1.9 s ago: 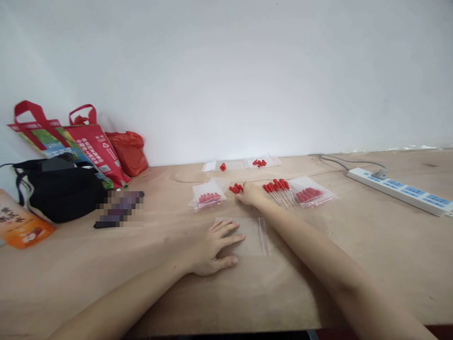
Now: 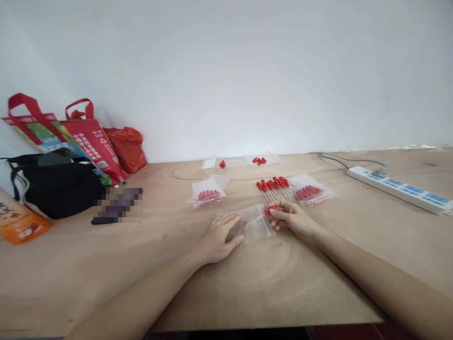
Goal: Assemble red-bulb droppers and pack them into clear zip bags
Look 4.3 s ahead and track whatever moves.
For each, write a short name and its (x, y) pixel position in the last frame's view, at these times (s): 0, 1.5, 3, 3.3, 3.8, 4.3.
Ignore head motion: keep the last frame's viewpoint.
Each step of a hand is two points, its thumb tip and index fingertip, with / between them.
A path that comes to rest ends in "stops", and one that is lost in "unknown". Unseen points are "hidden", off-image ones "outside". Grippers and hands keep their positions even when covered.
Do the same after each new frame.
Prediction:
red-bulb dropper: (260, 216) (250, 233) stops
red-bulb dropper: hidden (274, 187) (256, 224) (251, 226) stops
red-bulb dropper: hidden hidden hidden hidden (264, 190) (286, 202)
left hand: (242, 238)/(245, 216) (235, 242)/(238, 234) (235, 241)/(241, 223) (235, 242)/(242, 226) (235, 243)/(242, 232) (234, 241)/(243, 231)
right hand: (269, 212)/(272, 209) (270, 187)/(274, 176) (261, 220)/(267, 224) (263, 218)/(262, 221) (264, 195)/(261, 188) (283, 200)/(291, 184)

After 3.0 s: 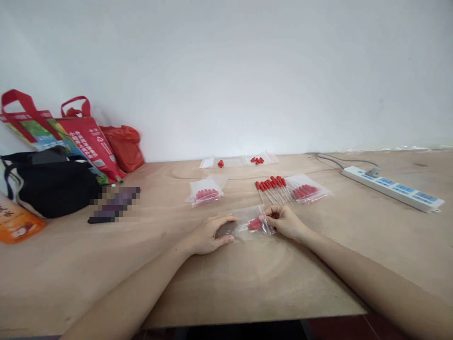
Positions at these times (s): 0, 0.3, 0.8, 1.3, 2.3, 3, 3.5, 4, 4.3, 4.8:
red-bulb dropper: hidden hidden (262, 190) (283, 201) (249, 219) (248, 222) (248, 222) hidden hidden hidden
red-bulb dropper: hidden hidden hidden hidden hidden (263, 191) (286, 192) (260, 209) (250, 217) (246, 219)
right hand: (258, 219)/(264, 222) (261, 216)/(260, 219) (262, 194)/(259, 188) (280, 199)/(288, 183) (259, 217)/(253, 218) (263, 194)/(262, 190) (283, 188)/(296, 172) (267, 202)/(271, 202) (257, 211)/(262, 211) (270, 191)/(268, 189)

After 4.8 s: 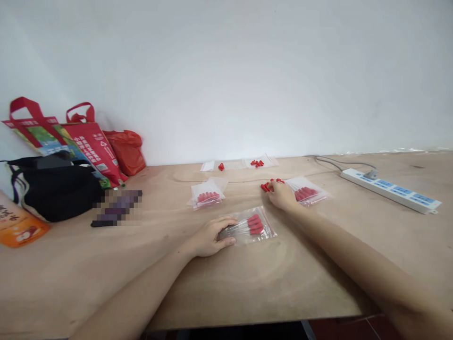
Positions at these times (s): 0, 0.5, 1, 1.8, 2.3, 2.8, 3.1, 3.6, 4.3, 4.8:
clear zip bag: (250, 226) (250, 226) (250, 225) (250, 223) (251, 225) (255, 195) (244, 192) stops
clear zip bag: hidden hidden hidden hidden hidden hidden hidden (207, 191) (250, 214) (248, 230)
red-bulb dropper: (271, 190) (276, 191) (276, 199) (248, 217) (245, 220) hidden hidden hidden hidden hidden
left hand: (234, 241)/(240, 225) (234, 241)/(239, 226) (234, 240)/(240, 222) (234, 239)/(240, 219) (234, 239)/(240, 221) (212, 205)/(212, 194) (205, 203)/(211, 196) (202, 205)/(208, 199) (236, 225)/(238, 214) (239, 237)/(243, 229)
right hand: (270, 193)/(268, 191) (274, 190)/(279, 174) (278, 192)/(283, 193) (254, 211)/(254, 212) (254, 211)/(258, 213) (265, 198)/(270, 199) (255, 193)/(258, 188) (220, 187)/(219, 185) (258, 241)/(254, 228) (270, 191)/(269, 188)

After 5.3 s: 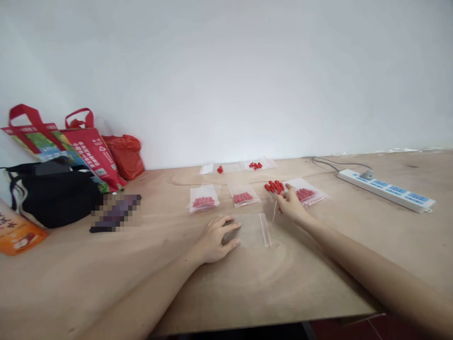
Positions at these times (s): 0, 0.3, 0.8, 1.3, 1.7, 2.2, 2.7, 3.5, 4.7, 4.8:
red-bulb dropper: (277, 202) (276, 208) (264, 214) (259, 218) (255, 227) stops
red-bulb dropper: hidden hidden hidden hidden hidden (278, 190) (278, 200) (274, 206) (249, 223) (249, 223)
right hand: (277, 196)/(284, 183) (275, 203)/(280, 189) (268, 207)/(272, 204) (260, 221)/(262, 218) (266, 222)/(262, 225) (274, 194)/(277, 190) (276, 199)/(286, 183) (273, 202)/(280, 198) (273, 192)/(277, 184) (273, 193)/(279, 181)

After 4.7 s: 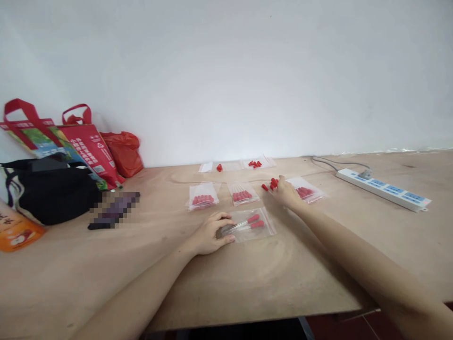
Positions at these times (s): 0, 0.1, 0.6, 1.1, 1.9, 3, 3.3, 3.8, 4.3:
red-bulb dropper: (276, 190) (277, 196) (273, 204) (260, 218) (250, 225) (250, 225) (250, 225) hidden hidden
red-bulb dropper: hidden hidden hidden hidden (275, 191) (286, 199) (276, 203) (252, 222) (247, 219)
right hand: (273, 190)/(276, 182) (272, 191)/(279, 179) (272, 202)/(280, 197) (264, 221)/(261, 220) (276, 194)/(274, 189) (286, 195)/(294, 189) (274, 201)/(285, 198) (264, 210)/(268, 209) (268, 204)/(267, 203)

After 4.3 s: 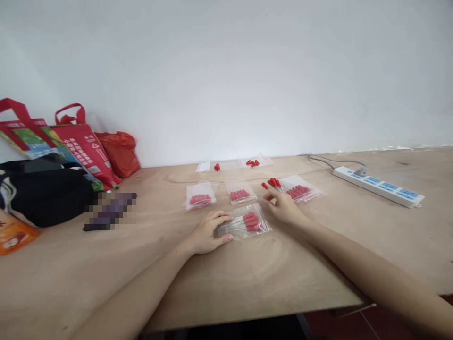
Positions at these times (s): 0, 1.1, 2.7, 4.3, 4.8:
clear zip bag: (246, 221) (247, 223) (244, 222) (256, 190) (254, 190)
clear zip bag: hidden hidden hidden (194, 193) (237, 218)
red-bulb dropper: (269, 190) (269, 199) (240, 216) hidden hidden
left hand: (231, 238)/(234, 221) (230, 239)/(234, 222) (231, 238)/(234, 216) (188, 183)/(187, 185) (232, 235)/(233, 228)
right hand: (265, 203)/(263, 202) (269, 197)/(277, 192) (249, 212)/(256, 215) (261, 201)/(262, 202) (271, 186)/(277, 184)

